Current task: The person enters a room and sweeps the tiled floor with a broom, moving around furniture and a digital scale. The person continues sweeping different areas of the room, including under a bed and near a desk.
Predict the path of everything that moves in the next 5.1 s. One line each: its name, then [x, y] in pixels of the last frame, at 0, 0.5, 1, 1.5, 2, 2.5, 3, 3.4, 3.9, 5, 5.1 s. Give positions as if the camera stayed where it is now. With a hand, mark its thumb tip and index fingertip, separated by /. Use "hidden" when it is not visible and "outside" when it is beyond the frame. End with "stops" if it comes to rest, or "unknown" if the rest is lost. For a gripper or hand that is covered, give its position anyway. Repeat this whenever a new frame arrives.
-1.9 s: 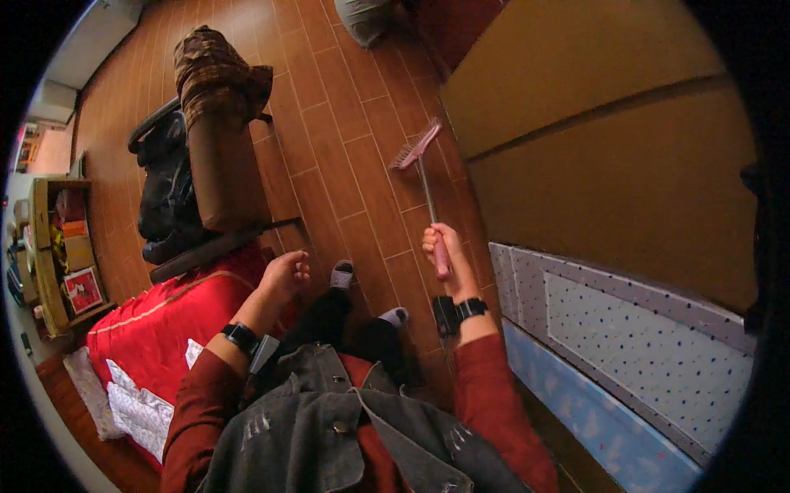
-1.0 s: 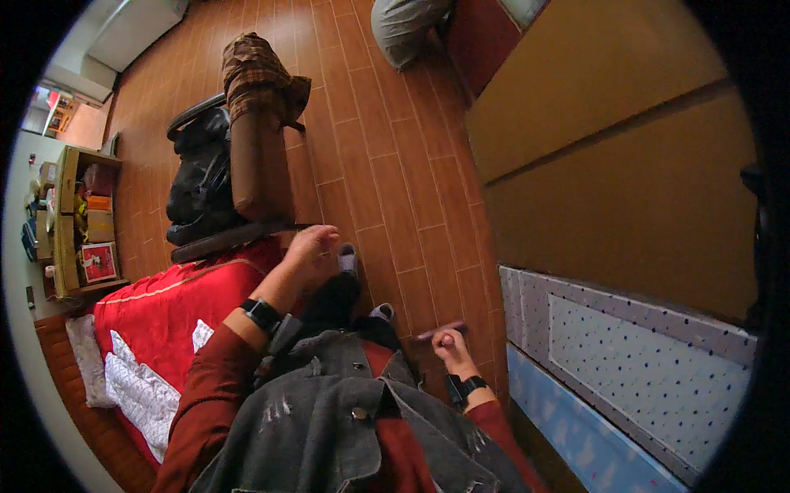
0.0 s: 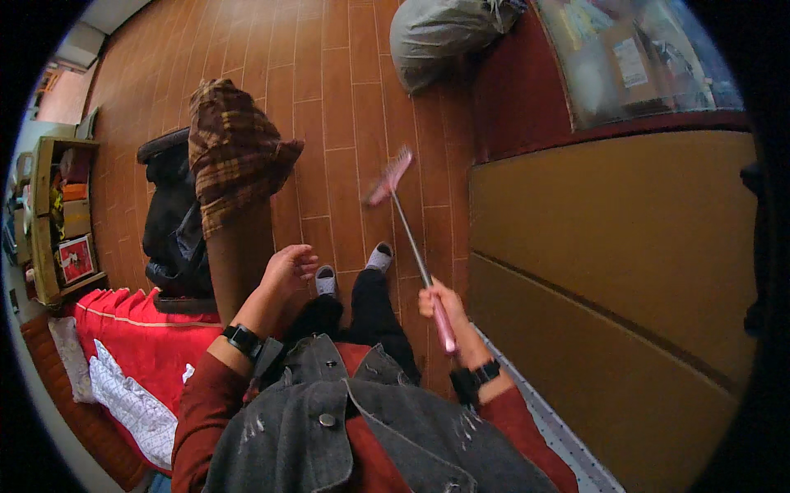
pink broom: [411, 240] [468, 266] [386, 133] [436, 104] [401, 79] [389, 43] [324, 29] outside outside outside outside
left hand: [304, 246]/[309, 247] [345, 195]/[346, 199] [312, 123]/[316, 128] [315, 86]/[320, 91] [309, 91]/[316, 94] [294, 72]/[301, 74] [259, 56]/[265, 56] [275, 31]/[281, 32] [279, 19]/[285, 19] [251, 9]/[257, 9] outside
right hand: [431, 286]/[425, 281] [474, 270]/[472, 274] [390, 155]/[395, 158] [452, 129]/[451, 128] [406, 88]/[410, 89] [411, 55]/[415, 54] [334, 29]/[338, 29] outside outside outside outside

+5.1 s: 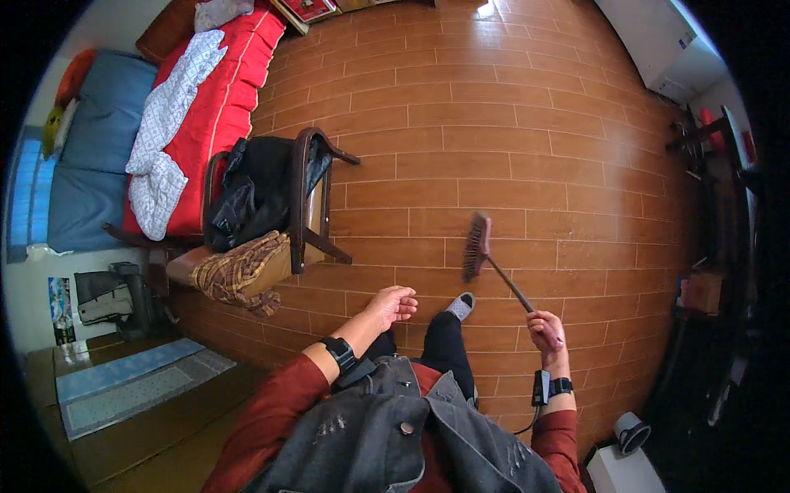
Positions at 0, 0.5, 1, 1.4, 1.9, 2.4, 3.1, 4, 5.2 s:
pink broom: [509, 282] [529, 279] [452, 274] [382, 215] [533, 204] [551, 202] [406, 134] [560, 156] [364, 18]
left hand: [407, 289]/[410, 293] [405, 263]/[410, 268] [354, 219]/[360, 224] [346, 225]/[352, 230] [415, 192]/[421, 198] [408, 164]/[414, 169] [344, 132]/[336, 137] [414, 85]/[401, 82] [288, 38]/[287, 41]
right hand: [538, 311]/[537, 314] [548, 311]/[544, 312] [472, 301]/[471, 305] [405, 233]/[406, 237] [561, 229]/[558, 231] [574, 226]/[572, 229] [426, 145]/[426, 149] [586, 178]/[582, 178] [384, 19]/[385, 21]

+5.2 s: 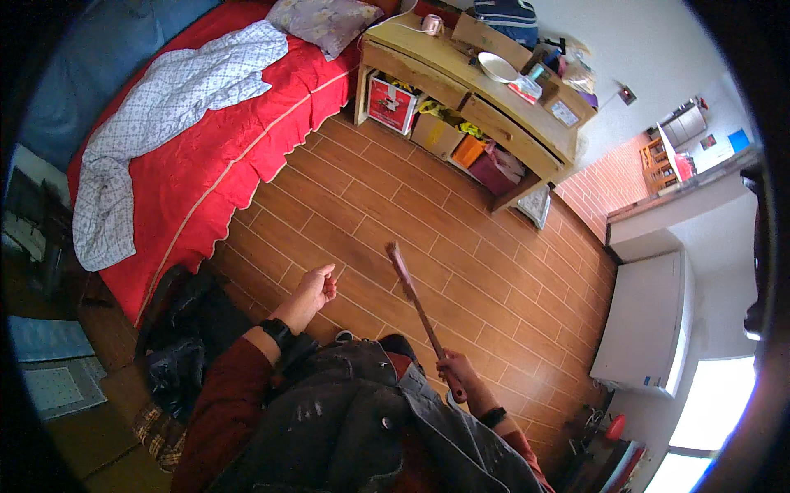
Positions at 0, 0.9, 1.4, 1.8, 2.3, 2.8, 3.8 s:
pink broom: [425, 320] [440, 166] [382, 146] [356, 133] [375, 146] [373, 130] [373, 136]
left hand: [331, 265]/[326, 275] [307, 188]/[310, 192] [279, 164]/[282, 167] [278, 160]/[280, 164] [291, 160]/[293, 164] [308, 153]/[310, 157] [305, 152]/[303, 156]
right hand: [438, 362]/[437, 356] [429, 179]/[430, 179] [365, 162]/[373, 164] [338, 153]/[347, 153] [377, 170]/[384, 162] [385, 150]/[385, 153] [378, 153]/[375, 153]

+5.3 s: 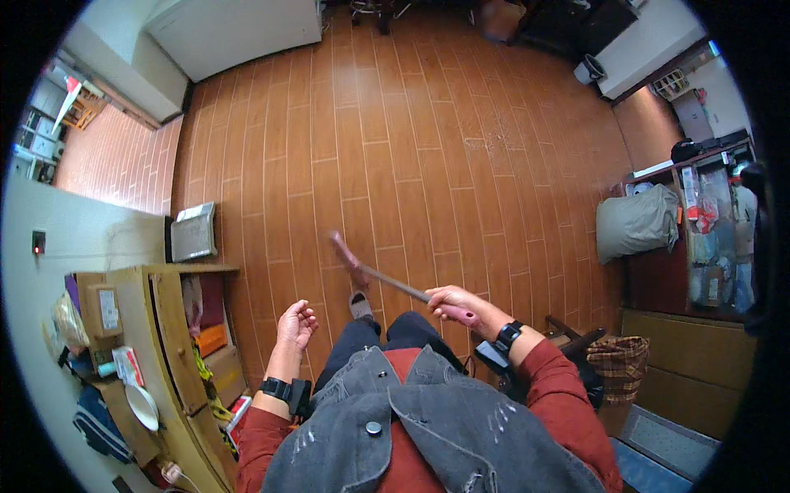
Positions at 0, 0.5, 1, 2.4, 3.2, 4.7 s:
pink broom: [397, 285] [411, 211] [503, 125] [373, 126] [500, 81] [449, 48]
left hand: [301, 302]/[304, 304] [344, 218]/[348, 221] [399, 159]/[402, 163] [339, 153]/[342, 156] [388, 83]/[391, 86] [381, 40]/[383, 42]
right hand: [431, 303]/[432, 301] [435, 219]/[435, 224] [521, 131]/[521, 134] [392, 130]/[393, 132] [522, 86]/[521, 89] [471, 54]/[469, 56]

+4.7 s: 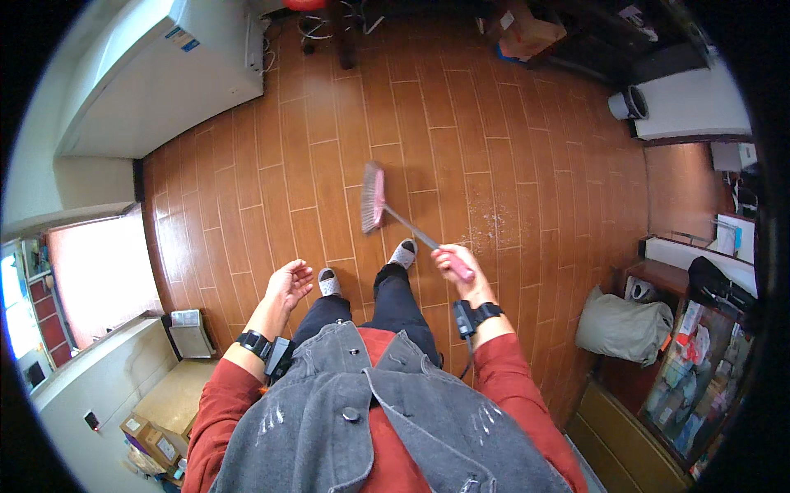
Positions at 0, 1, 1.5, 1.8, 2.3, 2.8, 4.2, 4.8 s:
pink broom: [412, 229] [458, 206] [360, 125] [380, 75] [495, 110] [501, 168] [372, 125] [542, 167]
left hand: [298, 260]/[303, 264] [320, 148]/[325, 154] [296, 124]/[301, 129] [290, 120]/[294, 125] [356, 81]/[359, 87] [345, 75]/[347, 81] [294, 91]/[295, 97] [420, 80]/[420, 88]
right hand: [446, 248]/[441, 252] [484, 231]/[479, 235] [387, 141]/[387, 144] [406, 85]/[403, 89] [525, 140]/[519, 140] [517, 202]/[511, 200] [397, 148]/[388, 152] [555, 200]/[550, 199]

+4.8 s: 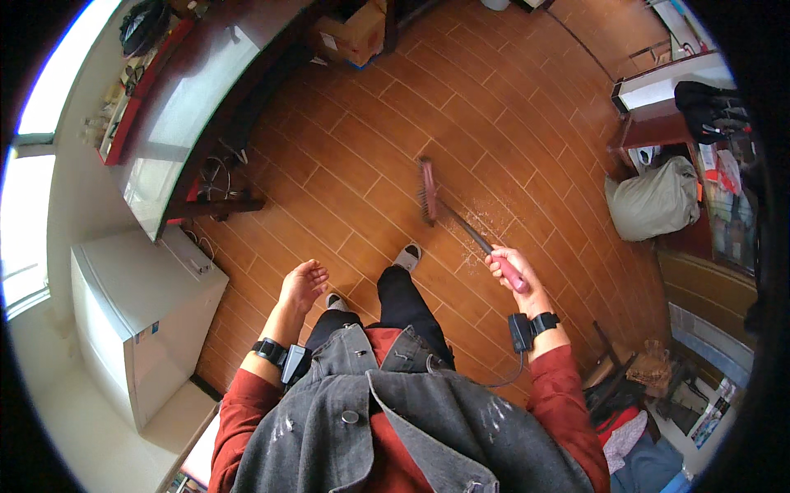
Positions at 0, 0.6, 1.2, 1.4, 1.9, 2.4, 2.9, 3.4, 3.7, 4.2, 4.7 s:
pink broom: [468, 228] [348, 239] [446, 198] [416, 195] [344, 126] [471, 59] [503, 159] [462, 228] [440, 235] [459, 281] [437, 302]
left hand: [310, 261]/[317, 265] [294, 244]/[298, 248] [273, 232]/[278, 237] [263, 219]/[267, 224] [284, 162]/[285, 167] [339, 104]/[341, 109] [394, 70]/[392, 75] [406, 92]/[403, 97] [416, 125]/[413, 129] [437, 174]/[433, 180] [448, 194]/[444, 199]
right hand: [499, 256]/[495, 252] [376, 253]/[378, 254] [457, 231]/[458, 233] [425, 230]/[428, 224] [358, 133]/[360, 139] [490, 80]/[485, 82] [502, 198]/[498, 195] [444, 263]/[440, 257] [423, 278]/[417, 275] [439, 299]/[438, 300] [416, 325]/[417, 312]

